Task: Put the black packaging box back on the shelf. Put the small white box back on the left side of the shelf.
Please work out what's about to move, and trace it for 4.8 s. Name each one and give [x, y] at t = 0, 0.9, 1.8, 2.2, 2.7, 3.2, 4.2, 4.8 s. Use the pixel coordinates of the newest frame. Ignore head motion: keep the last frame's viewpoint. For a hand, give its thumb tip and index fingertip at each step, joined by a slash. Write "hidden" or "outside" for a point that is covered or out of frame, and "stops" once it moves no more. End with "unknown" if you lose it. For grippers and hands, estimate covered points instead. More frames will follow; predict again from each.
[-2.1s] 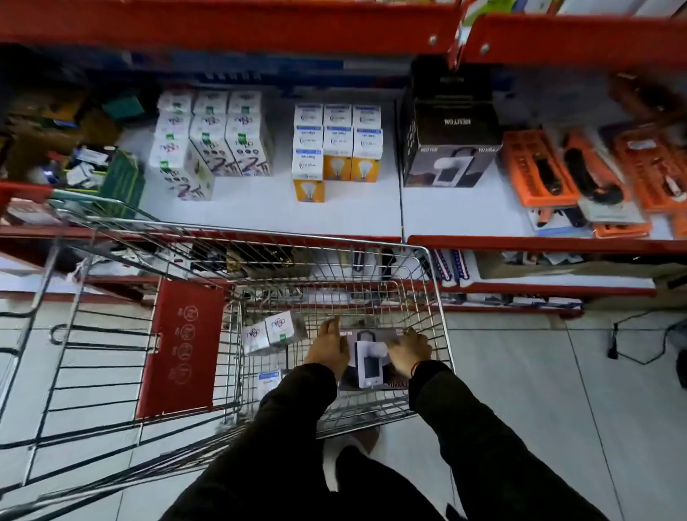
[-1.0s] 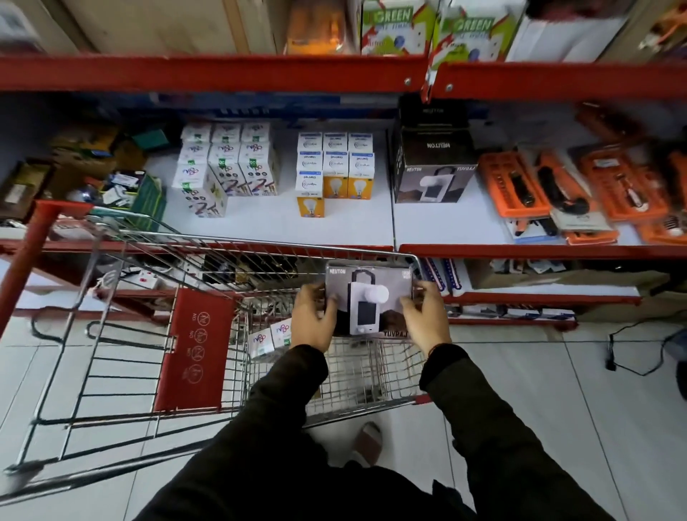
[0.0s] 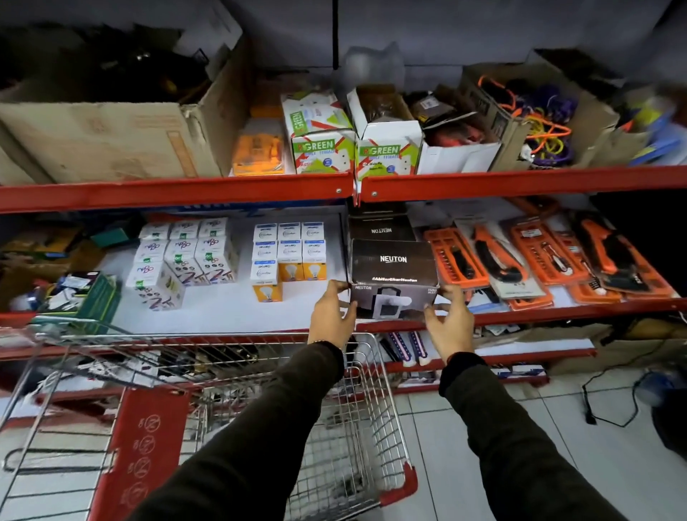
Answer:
small white Nippo box: [219, 444] [219, 444] [219, 444] [224, 439] [209, 425] [173, 374] [191, 288] [178, 284]
small white Nippo box: [243, 430] [243, 430] [243, 430] [237, 430] [232, 416] [205, 364] [213, 284] [210, 282]
left hand: [354, 302]/[348, 287] [357, 328]/[351, 302] [220, 439]/[214, 406] [217, 451]/[222, 424] [196, 444]/[207, 407] [151, 392]/[170, 349] [160, 290]/[181, 265] [172, 312]/[180, 282]
right hand: [429, 308]/[440, 290] [421, 326]/[434, 307] [254, 428]/[253, 396] [259, 428]/[243, 406] [233, 436]/[235, 396] [198, 387]/[204, 339] [215, 292]/[208, 262] [210, 299]/[207, 276]

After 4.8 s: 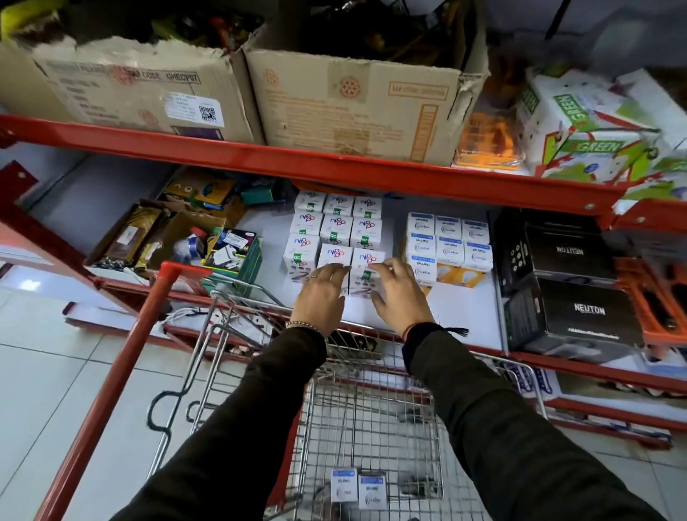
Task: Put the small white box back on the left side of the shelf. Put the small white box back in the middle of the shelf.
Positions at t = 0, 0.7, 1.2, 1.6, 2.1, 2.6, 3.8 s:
small white, blue and yellow bulb box: [343, 486] [343, 486] [350, 491] [360, 448] [405, 414] [469, 331] [464, 292]
small white, blue and yellow bulb box: [372, 491] [372, 491] [369, 492] [385, 454] [448, 412] [513, 330] [491, 300]
left hand: [336, 298]/[346, 267] [346, 474]/[350, 432] [342, 485]/[344, 461] [342, 461]/[355, 430] [387, 423]/[404, 395] [455, 345]/[467, 305] [461, 309]/[455, 297]
right hand: [377, 293]/[374, 267] [371, 475]/[369, 437] [380, 506]/[372, 467] [388, 478]/[386, 440] [444, 437]/[445, 394] [516, 353]/[517, 308] [495, 307]/[495, 300]

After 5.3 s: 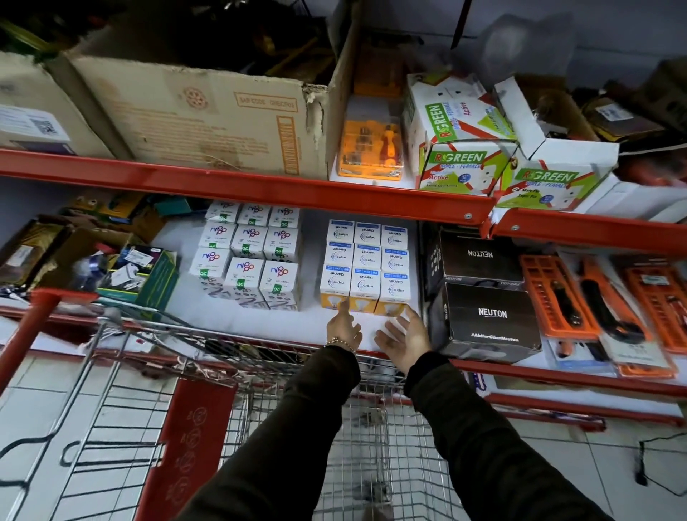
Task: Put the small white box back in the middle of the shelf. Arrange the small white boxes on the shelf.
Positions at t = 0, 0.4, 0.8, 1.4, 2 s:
left hand: [348, 298]/[352, 313] [255, 305]/[265, 307] [242, 276]/[249, 293] [242, 270]/[245, 285] [269, 302]/[277, 308]
right hand: [398, 306]/[388, 317] [324, 304]/[321, 311] [277, 284]/[279, 288] [273, 276]/[275, 281] [333, 314]/[327, 320]

